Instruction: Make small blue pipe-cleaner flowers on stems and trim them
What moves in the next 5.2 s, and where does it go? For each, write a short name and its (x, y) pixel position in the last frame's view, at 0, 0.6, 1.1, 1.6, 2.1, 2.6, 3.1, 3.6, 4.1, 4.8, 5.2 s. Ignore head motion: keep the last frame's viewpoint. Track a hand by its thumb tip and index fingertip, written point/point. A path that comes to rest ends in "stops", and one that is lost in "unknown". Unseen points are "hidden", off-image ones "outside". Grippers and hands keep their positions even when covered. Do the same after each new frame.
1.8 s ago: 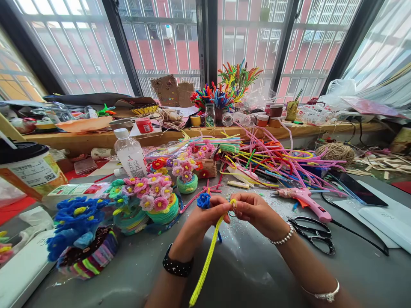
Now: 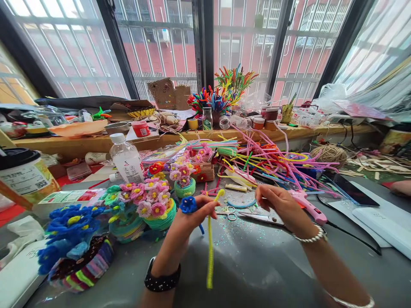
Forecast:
blue pipe-cleaner flower: (188, 205) (183, 202) (186, 203) (185, 200) (186, 203) (200, 208) (205, 209) (208, 209) (208, 208) (206, 212) (215, 212)
long yellow pipe cleaner: (211, 242) (198, 222) (198, 220) (200, 217) (199, 219) (204, 227) (208, 230) (208, 233) (207, 235) (203, 237) (209, 237)
large black-handled scissors: (280, 225) (289, 226) (283, 227) (247, 204) (246, 218) (243, 222) (240, 219) (238, 220) (238, 219) (239, 222) (241, 222)
left hand: (218, 202)/(219, 208) (206, 193)/(208, 194) (206, 192)/(211, 197) (204, 191)/(204, 195) (203, 191)/(203, 197) (211, 196)/(211, 203) (215, 199)/(216, 205) (212, 205)/(215, 208) (213, 204)/(215, 208) (215, 205)/(216, 211) (212, 210)/(217, 212)
right hand: (259, 187)/(258, 205) (316, 240)/(307, 236) (296, 240)/(288, 243) (252, 214)/(243, 216) (259, 233)/(249, 238) (258, 239)/(247, 240) (255, 234)/(249, 239) (250, 234)/(255, 247) (258, 227)/(254, 246) (261, 234)/(256, 248) (251, 233)/(263, 252)

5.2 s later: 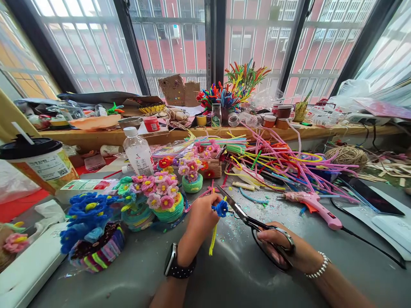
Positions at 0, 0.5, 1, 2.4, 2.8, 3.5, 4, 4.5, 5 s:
blue pipe-cleaner flower: (221, 209) (213, 200) (217, 203) (221, 208) (228, 217) (226, 212) (224, 202) (231, 208) (239, 197)
long yellow pipe cleaner: (215, 233) (203, 226) (203, 226) hidden hidden hidden hidden (191, 225) (191, 225)
large black-handled scissors: (248, 220) (265, 217) (286, 217) stops
tiny yellow pipe-cleaner piece: hidden hidden hidden (232, 197) (232, 199) (233, 203) (237, 209) hidden hidden
left hand: (218, 207)/(223, 208) (207, 194)/(208, 196) (207, 193)/(206, 192) (217, 200)/(226, 190) (232, 203)/(233, 199) (229, 203)/(235, 203) (235, 207)/(232, 213) (227, 206)/(228, 205) (233, 203)/(236, 197)
right hand: (259, 232)/(270, 252) (267, 233)/(287, 238) (274, 199)/(277, 206) (234, 194)/(235, 198) (235, 197)/(234, 202) (236, 198)/(236, 204) (241, 205)/(241, 213) (236, 204)/(235, 207) (244, 195)/(243, 198)

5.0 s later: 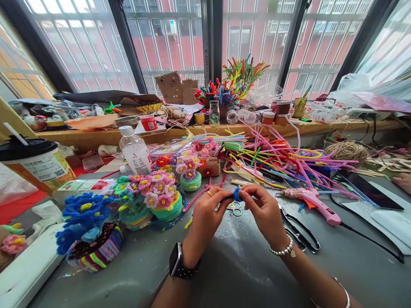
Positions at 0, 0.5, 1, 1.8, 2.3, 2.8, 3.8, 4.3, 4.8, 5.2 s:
blue pipe-cleaner flower: (237, 195) (238, 194) (218, 186) (226, 193) (222, 190) (225, 193) (224, 193) stops
pink hot glue gun: (310, 198) (310, 198) (310, 198) (310, 198) (311, 197) (309, 196) (317, 188) (320, 193) (357, 162) (303, 161)
left hand: (232, 201)/(235, 194) (232, 200)/(236, 195) (224, 195)/(222, 193) (230, 199)/(229, 198) (225, 198)/(224, 195) (224, 201)/(226, 197) (223, 201)/(225, 199) (220, 200)/(220, 196) stops
right hand: (243, 193)/(241, 196) (244, 195)/(243, 197) (245, 192)/(244, 194) (234, 197)/(231, 202) (313, 199)/(314, 199) (303, 200)/(313, 202) (311, 195)/(325, 188) (313, 183)/(307, 193) (344, 162)/(349, 167) (294, 168)/(295, 172)

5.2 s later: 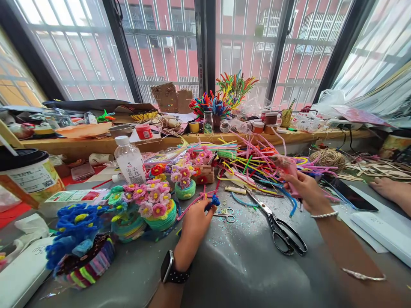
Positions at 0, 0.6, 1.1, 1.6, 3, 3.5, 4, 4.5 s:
blue pipe-cleaner flower: (215, 201) (217, 195) (218, 197) (224, 199) stops
pink hot glue gun: (288, 169) (267, 182) (263, 184) (262, 187) stops
left hand: (214, 207)/(214, 204) (214, 201)/(215, 196) (217, 201)/(217, 196) stops
right hand: (281, 175)/(283, 178) (262, 192)/(267, 195) (258, 197)/(269, 201) (259, 199)/(269, 204) (262, 199)/(271, 206) (263, 199)/(272, 208) (261, 200)/(270, 208) (260, 199)/(266, 205)

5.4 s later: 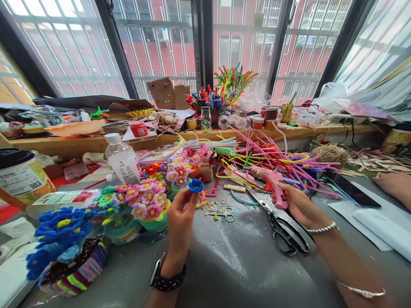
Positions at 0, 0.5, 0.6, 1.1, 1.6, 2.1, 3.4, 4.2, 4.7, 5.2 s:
blue pipe-cleaner flower: (196, 186) (188, 184) (188, 184) (189, 183) (192, 184) (192, 185) (196, 194) (199, 194) (200, 194) (202, 196)
pink hot glue gun: (272, 180) (276, 177) (278, 176) (306, 194) (300, 201) (297, 203) stops
tiny yellow pipe-cleaner piece: (216, 218) (216, 218) (216, 218) (216, 218) (216, 218) (216, 218) (218, 203) stops
left hand: (198, 194)/(198, 191) (193, 190)/(192, 188) (193, 191)/(192, 188) (195, 191)/(195, 189) (197, 190)/(198, 190) (197, 191)/(199, 191) (214, 197)/(207, 203) (220, 203)/(213, 208) (220, 204)/(216, 207) (222, 206)/(218, 209)
right hand: (277, 184)/(272, 187) (285, 195)/(278, 186) (286, 195)/(279, 185) (310, 204)/(305, 204) (306, 208)/(305, 208) (250, 201)/(248, 201) (225, 204)/(221, 204) (225, 208)/(220, 206) (223, 208)/(221, 206) (226, 205)/(222, 208)

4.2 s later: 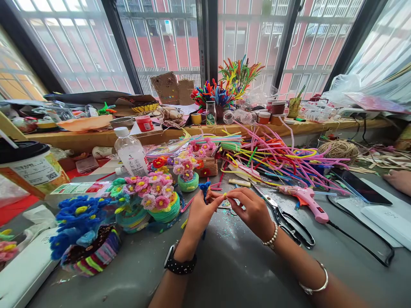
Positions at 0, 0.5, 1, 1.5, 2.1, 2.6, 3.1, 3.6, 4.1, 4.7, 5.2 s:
blue pipe-cleaner flower: (205, 187) (206, 187) (208, 189) (206, 187) (209, 187) (203, 186) (207, 186) (225, 193) (230, 198) stops
tiny yellow pipe-cleaner piece: (225, 196) (226, 196) (226, 197) (228, 195) (228, 200) (229, 197) (234, 192) (237, 190) (232, 198) stops
left hand: (226, 195)/(219, 200) (225, 196)/(222, 200) (228, 198)/(223, 202) (224, 195)/(222, 196) (228, 200)/(223, 197) (228, 197)/(217, 198) (215, 189)/(214, 189) (222, 196)/(224, 193) (225, 199)/(229, 191) stops
right hand: (231, 200)/(225, 199) (229, 200)/(226, 199) (231, 198)/(228, 201) (232, 196)/(228, 197) (230, 203)/(227, 204) (230, 196)/(228, 199) (237, 190)/(236, 194) (243, 191)/(241, 192) (240, 199)/(234, 196) (239, 201)/(233, 197) (239, 197)/(235, 194)

